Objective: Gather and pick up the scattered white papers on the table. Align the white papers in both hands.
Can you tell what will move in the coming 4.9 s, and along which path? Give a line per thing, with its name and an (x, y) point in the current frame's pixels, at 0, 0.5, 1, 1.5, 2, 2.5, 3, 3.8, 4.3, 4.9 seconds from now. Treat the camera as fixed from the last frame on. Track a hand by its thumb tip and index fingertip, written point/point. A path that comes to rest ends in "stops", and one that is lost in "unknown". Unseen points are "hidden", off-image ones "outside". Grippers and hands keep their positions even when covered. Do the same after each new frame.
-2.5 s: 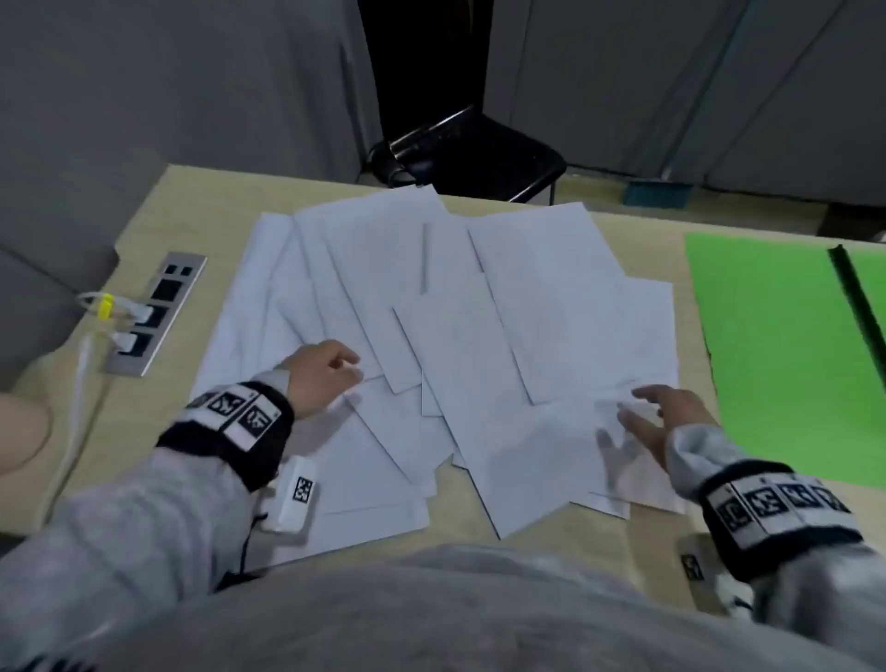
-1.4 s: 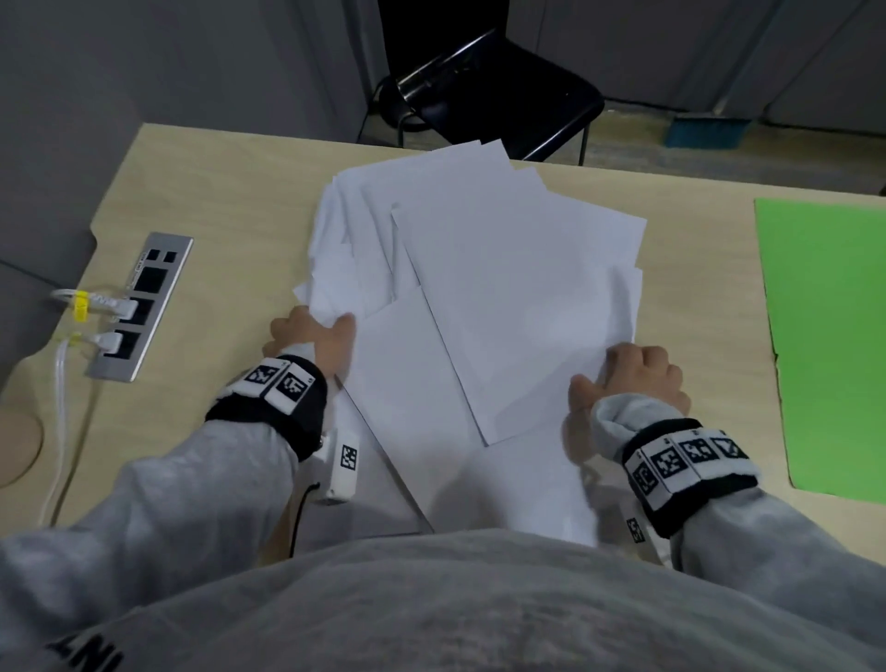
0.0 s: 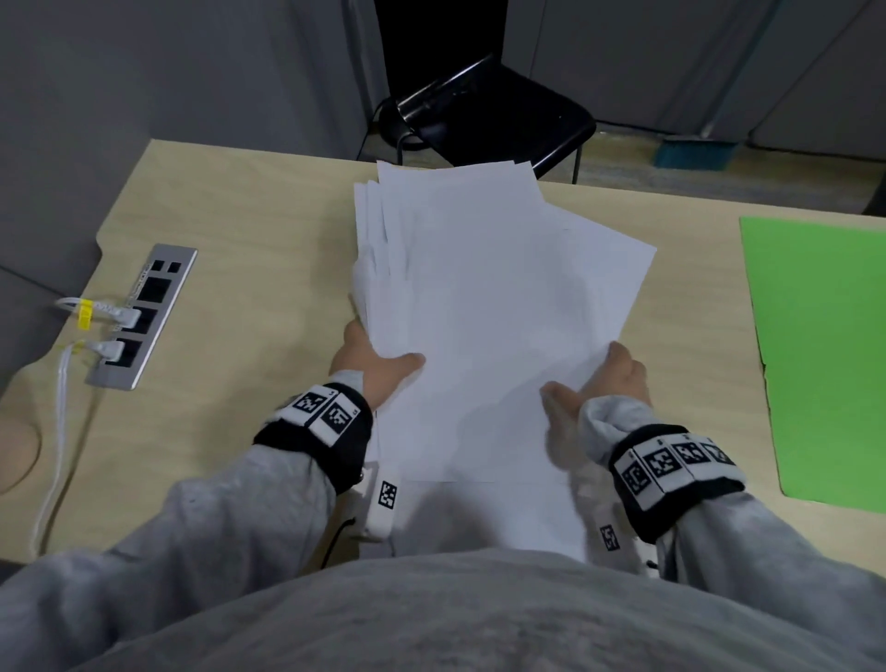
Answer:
stack of white papers: (478, 353) (479, 302) (519, 224) (575, 85) (549, 125) (544, 123) (524, 191) (498, 339) (538, 395) (534, 449)
left hand: (419, 353)/(371, 329) (410, 381)/(404, 349) (397, 361)/(397, 313) (368, 355)/(355, 258) (366, 364)/(353, 299) (376, 313)/(361, 238) (367, 308)/(340, 217) (387, 322)/(362, 225) (404, 280)/(341, 176) (325, 232)/(298, 189)
right hand: (550, 388)/(613, 351) (563, 358)/(617, 348) (585, 341)/(609, 335) (664, 341)/(706, 294) (630, 372)/(682, 264) (628, 334)/(682, 295) (656, 332)/(682, 249) (667, 295)/(742, 200) (718, 255)/outside (739, 216)/(843, 121)

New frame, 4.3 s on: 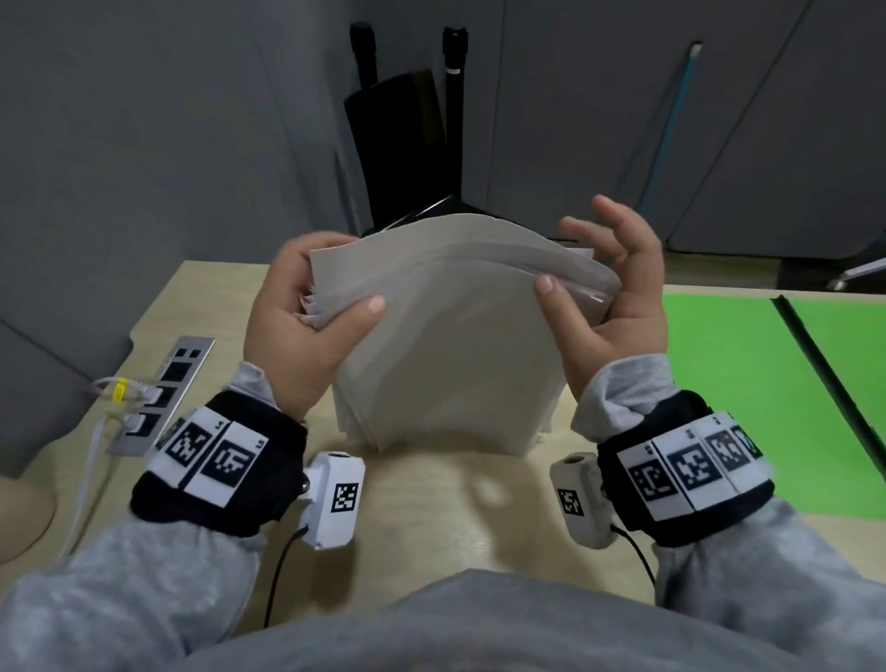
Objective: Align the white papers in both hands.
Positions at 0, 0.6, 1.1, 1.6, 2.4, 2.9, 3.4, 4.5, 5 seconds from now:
stack of white papers: (450, 333) (447, 351) (449, 320) (444, 337) (420, 379) (431, 351) (441, 349) (441, 357) (427, 377)
left hand: (385, 297)/(354, 245) (346, 269)/(337, 248) (387, 311)/(377, 310) (405, 352)/(391, 347) (370, 349)/(419, 334) (317, 334)/(239, 298) (325, 355)/(313, 325) (338, 383)/(322, 364) (358, 332)/(391, 308)
right hand: (544, 277)/(599, 206) (543, 256)/(571, 214) (524, 296)/(536, 283) (489, 338)/(497, 324) (505, 339)/(532, 254) (521, 346)/(528, 346) (536, 359)/(552, 341) (543, 369)/(554, 346) (475, 374)/(508, 291)

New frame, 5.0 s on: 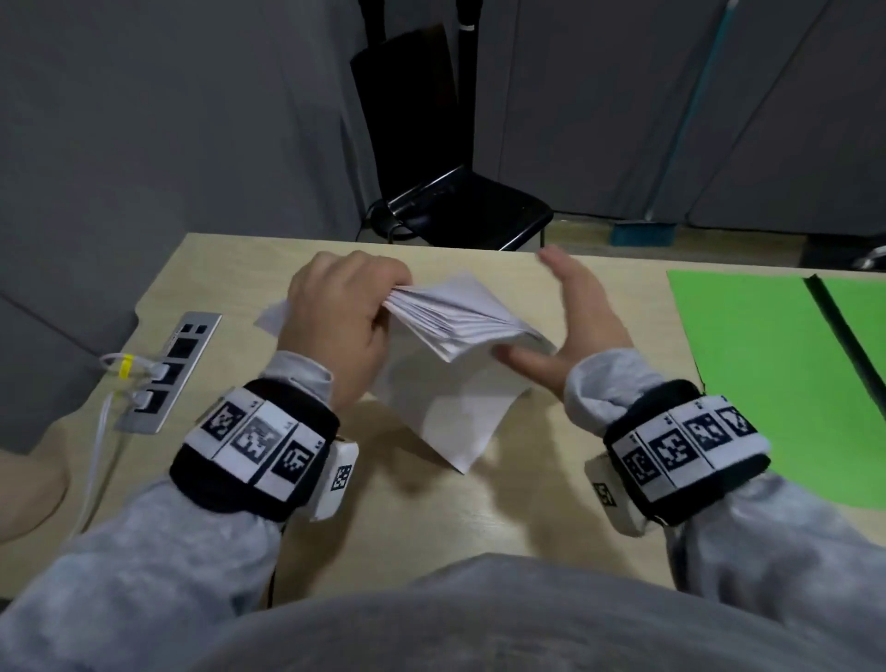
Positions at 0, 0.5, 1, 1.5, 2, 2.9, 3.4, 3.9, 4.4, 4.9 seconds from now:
stack of white papers: (443, 360) (467, 306) (463, 293) (460, 312) (467, 320) (474, 319) (456, 338) (452, 337) (452, 333) (453, 342)
left hand: (369, 313)/(405, 286) (374, 292)/(345, 245) (377, 281)/(382, 292) (404, 314)/(398, 317) (393, 335)/(393, 344) (327, 318)/(320, 313) (348, 328)/(346, 320) (354, 354)/(340, 342) (353, 340)/(335, 329) (354, 340)/(333, 317)
right hand: (494, 358)/(530, 268) (544, 288)/(548, 293) (543, 287)/(539, 289) (517, 305)/(519, 302) (530, 313)/(549, 288) (577, 293)/(576, 305) (555, 339)/(560, 340) (547, 355)/(557, 349) (549, 345)/(555, 332) (549, 339)/(557, 326)

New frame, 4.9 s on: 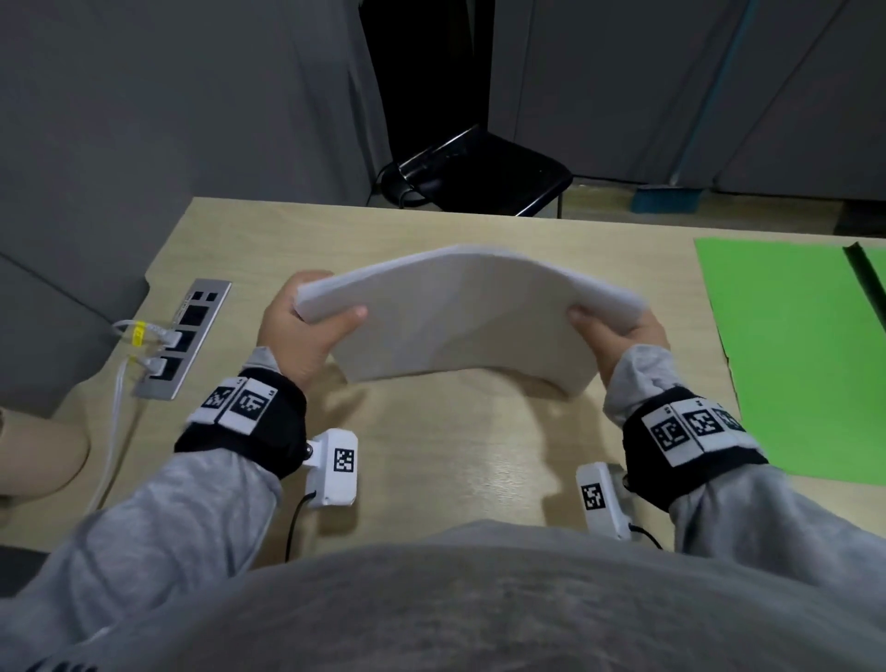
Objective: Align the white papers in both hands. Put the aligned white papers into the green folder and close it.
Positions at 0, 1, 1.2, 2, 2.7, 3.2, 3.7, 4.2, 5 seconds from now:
stack of white papers: (468, 312) (459, 284) (466, 244) (464, 276) (462, 265) (456, 252) (465, 272) (495, 317) (538, 325)
left hand: (366, 309)/(344, 285) (362, 249)/(377, 240) (362, 244)/(375, 222) (397, 229)/(405, 205) (396, 270)/(390, 287) (388, 282)/(384, 285) (404, 329)/(404, 318) (456, 356)/(458, 346) (498, 364)/(498, 347)
right hand: (569, 310)/(578, 296) (560, 256)/(597, 227) (543, 241)/(558, 226) (549, 195)/(552, 143) (524, 264)/(523, 263) (516, 279)/(516, 285) (518, 325)/(522, 329) (597, 329)/(599, 378) (649, 391)/(664, 371)

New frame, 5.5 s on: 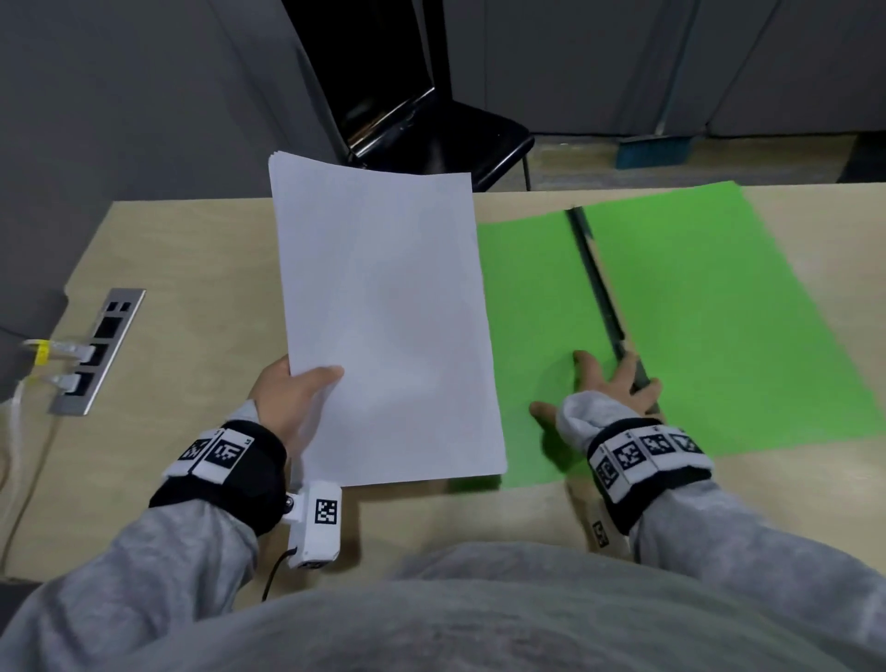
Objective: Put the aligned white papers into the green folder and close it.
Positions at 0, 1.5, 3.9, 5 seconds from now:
stack of white papers: (388, 321) (413, 347) (470, 341) hidden
green folder: (630, 326) (301, 393) hidden (293, 373)
left hand: (342, 369)/(343, 354) (258, 420)/(229, 434) unknown
right hand: (531, 411)/(574, 358) (489, 393)/(475, 383) (528, 392)/(536, 378) unknown

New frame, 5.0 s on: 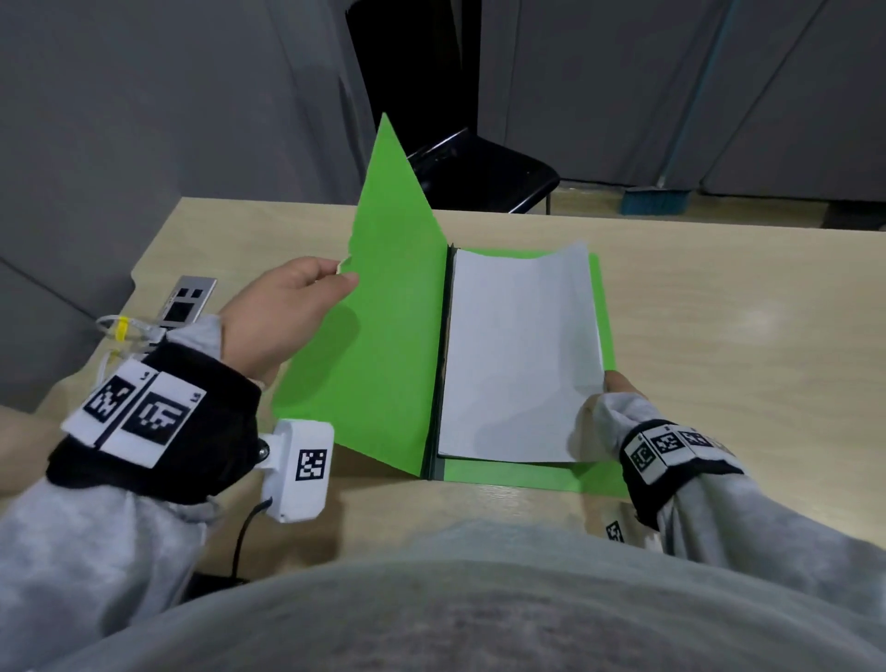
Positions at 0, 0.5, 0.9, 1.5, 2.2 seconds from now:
green folder: (422, 346) (524, 352) (534, 364) (459, 347) (340, 335)
left hand: (358, 269)/(361, 266) (457, 317)/(466, 325) (455, 387)/(432, 376) (390, 387)/(367, 377) (268, 372)/(256, 364)

